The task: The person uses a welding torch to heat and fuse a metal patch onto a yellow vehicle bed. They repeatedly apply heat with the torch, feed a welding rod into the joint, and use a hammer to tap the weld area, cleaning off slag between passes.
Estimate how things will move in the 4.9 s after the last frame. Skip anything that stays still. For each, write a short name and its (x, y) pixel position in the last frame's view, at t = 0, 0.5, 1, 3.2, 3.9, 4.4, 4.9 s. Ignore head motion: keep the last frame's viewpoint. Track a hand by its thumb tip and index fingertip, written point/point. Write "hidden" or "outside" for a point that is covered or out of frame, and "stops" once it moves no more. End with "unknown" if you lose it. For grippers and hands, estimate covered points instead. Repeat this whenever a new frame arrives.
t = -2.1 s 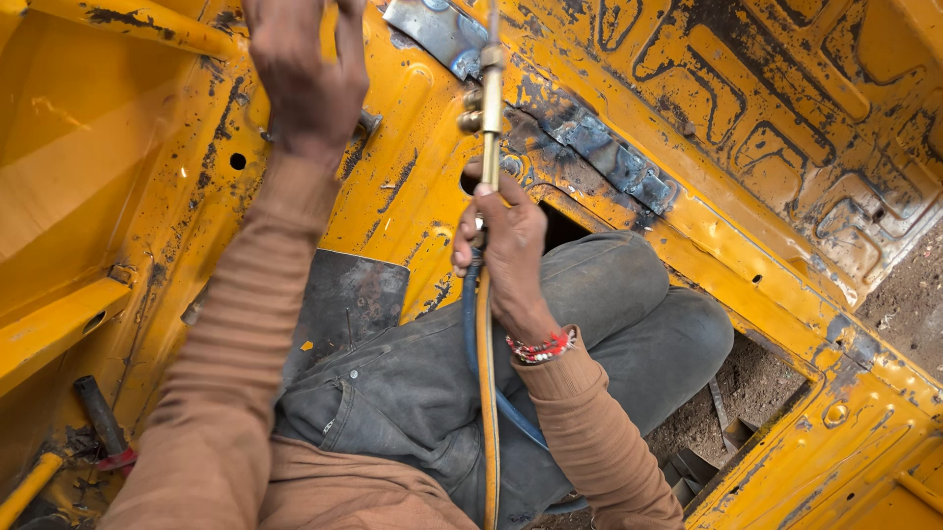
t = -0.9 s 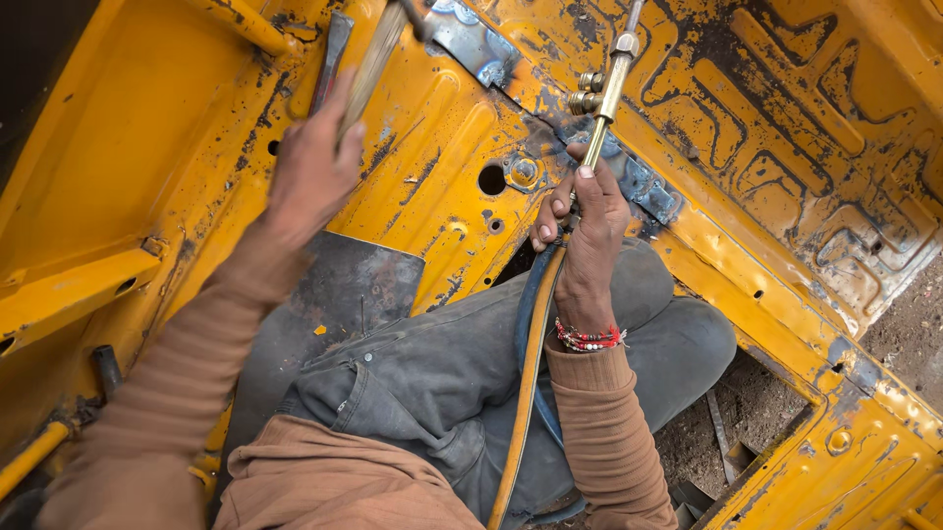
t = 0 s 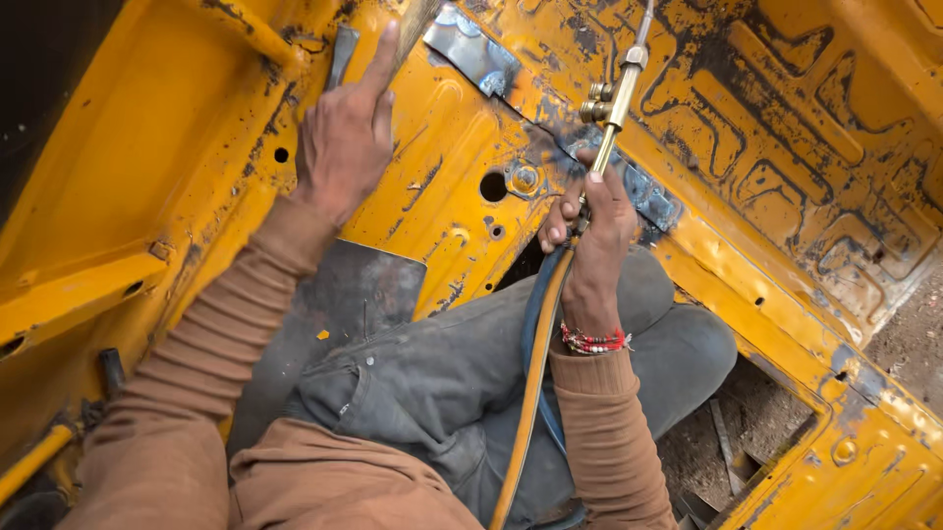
brass welding torch with hoses: (623, 97) (625, 91) (630, 84) (615, 95) (612, 92) (605, 89) (604, 65)
wooden-handled hammer: (407, 37) (399, 37) (353, 123) hidden hidden outside outside
left hand: (386, 96)/(388, 26) (373, 107)/(379, 36) (371, 118)/(371, 57) unknown
right hand: (598, 170)/(582, 150) (599, 166)/(584, 148) (604, 162)/(588, 144) (593, 169)/(578, 153) (591, 167)/(575, 153) (588, 166)/(572, 152) (590, 146)/(575, 144)

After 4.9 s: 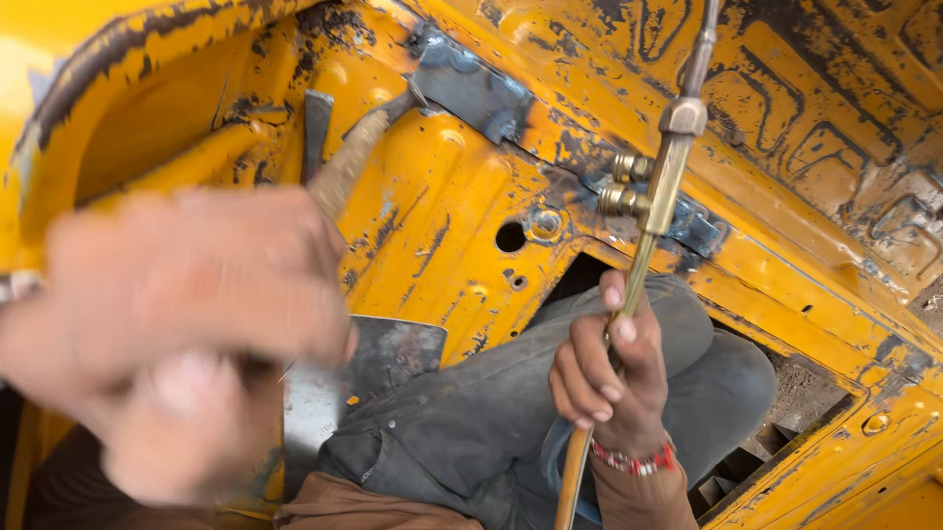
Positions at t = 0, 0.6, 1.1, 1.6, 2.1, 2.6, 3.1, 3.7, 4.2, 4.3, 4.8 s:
brass welding torch with hoses: (666, 184) (521, 226) (444, 282) (467, 297) (577, 259) (574, 259) (559, 262) (445, 262) (440, 275) (439, 275) (430, 281)
wooden-handled hammer: (339, 174) (354, 140) (376, 171) (402, 132) (444, 68) (443, 69) (459, 43) (426, 102) (363, 164) (375, 146) (381, 144)
left hand: (279, 358)/(308, 353) (351, 313)/(316, 336) (381, 362)/(370, 391) unknown
right hand: (630, 317)/(609, 302) (517, 336)/(505, 333) (460, 385)/(452, 364) (480, 406)/(474, 375) (563, 373)/(546, 349) (565, 372)/(546, 350) (555, 371)/(534, 352) (477, 366)/(460, 339) (477, 373)/(461, 341) (474, 372)/(461, 342) (468, 376)/(456, 348)

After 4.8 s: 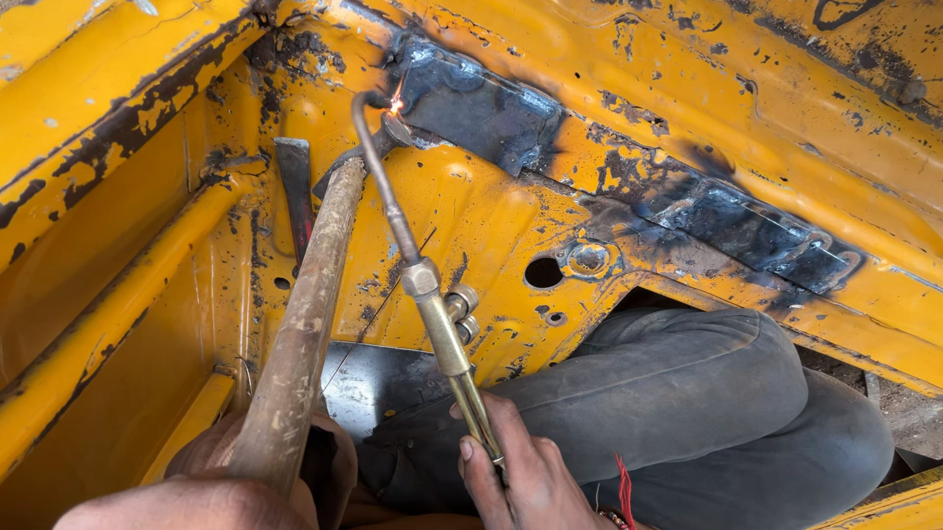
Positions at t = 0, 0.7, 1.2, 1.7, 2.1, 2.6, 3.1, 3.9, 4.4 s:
brass welding torch with hoses: (441, 331) (442, 336) (444, 334) (444, 337) (442, 341) (679, 355) (755, 497) outside outside
wooden-handled hammer: (312, 294) (313, 297) (312, 295) (311, 296) (307, 302) (307, 379) (277, 409) (318, 208) (307, 171)
left hand: (437, 442)/(430, 447) (431, 449)/(420, 445) (425, 459)/(411, 450) (422, 459)/(405, 449) (417, 478)/(396, 461) outside outside (338, 336)/(276, 319) (311, 309)/(257, 283)
right hand: (473, 444)/(467, 406) (473, 444)/(465, 406) (473, 444)/(467, 406) (473, 446)/(467, 407) (475, 457)/(468, 419) (610, 483)/(599, 440) outside/(644, 504) outside outside

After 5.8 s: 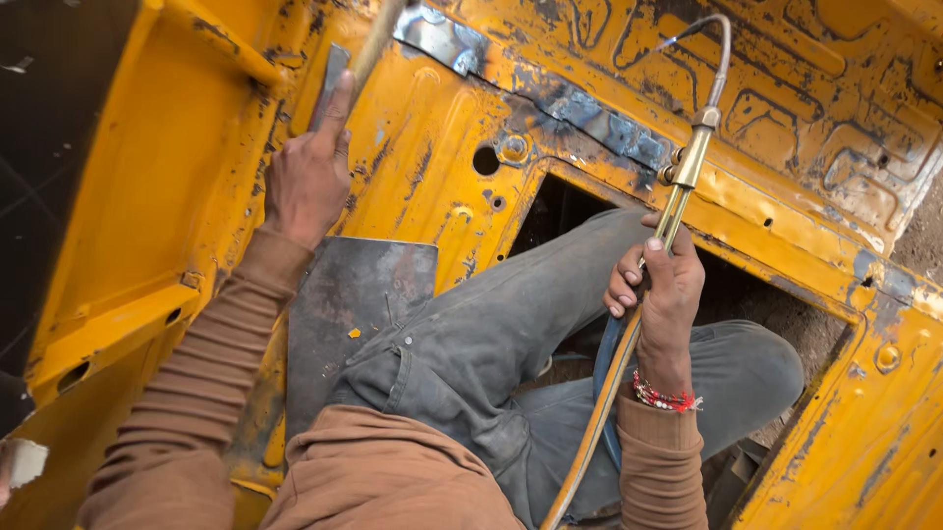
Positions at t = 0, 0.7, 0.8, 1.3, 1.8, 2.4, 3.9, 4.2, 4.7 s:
brass welding torch with hoses: (693, 156) (689, 157) (689, 158) (686, 153) (684, 150) (632, 120) (480, 63) (476, 53) (476, 52)
wooden-handled hammer: (368, 56) (376, 85) (376, 84) (375, 83) (335, 89) (242, 13) stops
thin copper-colored welding rod: hidden hidden hidden hidden hidden hidden (211, 112) (223, 97) (229, 106)
left hand: (344, 134)/(343, 70) (349, 162)/(349, 102) (346, 159)/(348, 100) (341, 155)/(346, 98) (322, 160)/(310, 105) (363, 247)/(346, 227) (297, 34)/(292, 14) (292, 29)/(278, 39) (294, 43)/(280, 42)
right hand: (653, 239)/(645, 222) (652, 238)/(643, 224) (651, 241)/(642, 224) (649, 237)/(639, 220) (647, 240)/(638, 222) (604, 191)/(635, 147) (458, 78)/(495, 84) (455, 59)/(488, 56) (456, 54)/(482, 42)

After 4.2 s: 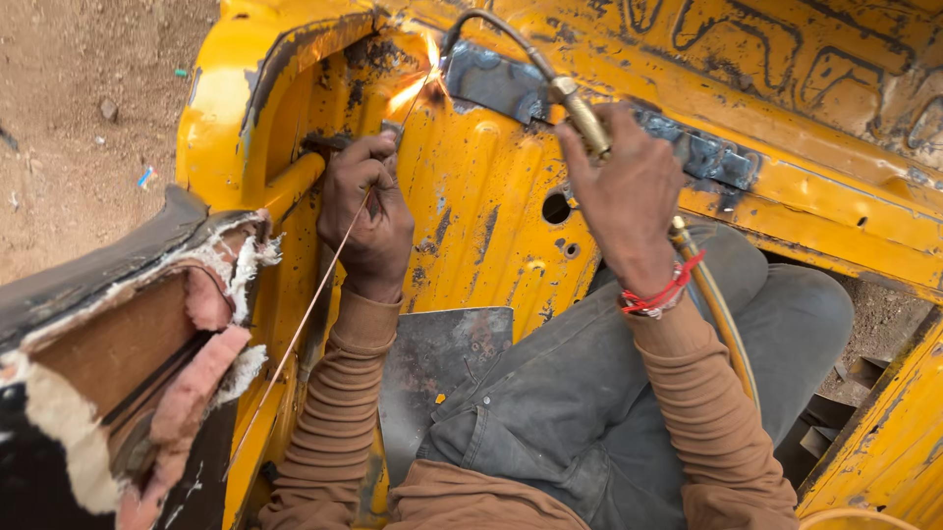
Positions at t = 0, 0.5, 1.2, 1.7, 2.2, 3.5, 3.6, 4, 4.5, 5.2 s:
thin copper-colored welding rod: (340, 250) (347, 256) (355, 253) stops
left hand: (392, 151)/(384, 171) (392, 160)/(387, 175) (399, 162)/(393, 186) stops
right hand: (562, 132)/(597, 119) (562, 126)/(589, 103) (562, 125)/(586, 105) (563, 126)/(586, 102) (566, 126)/(587, 104) (561, 125)/(581, 103) stops

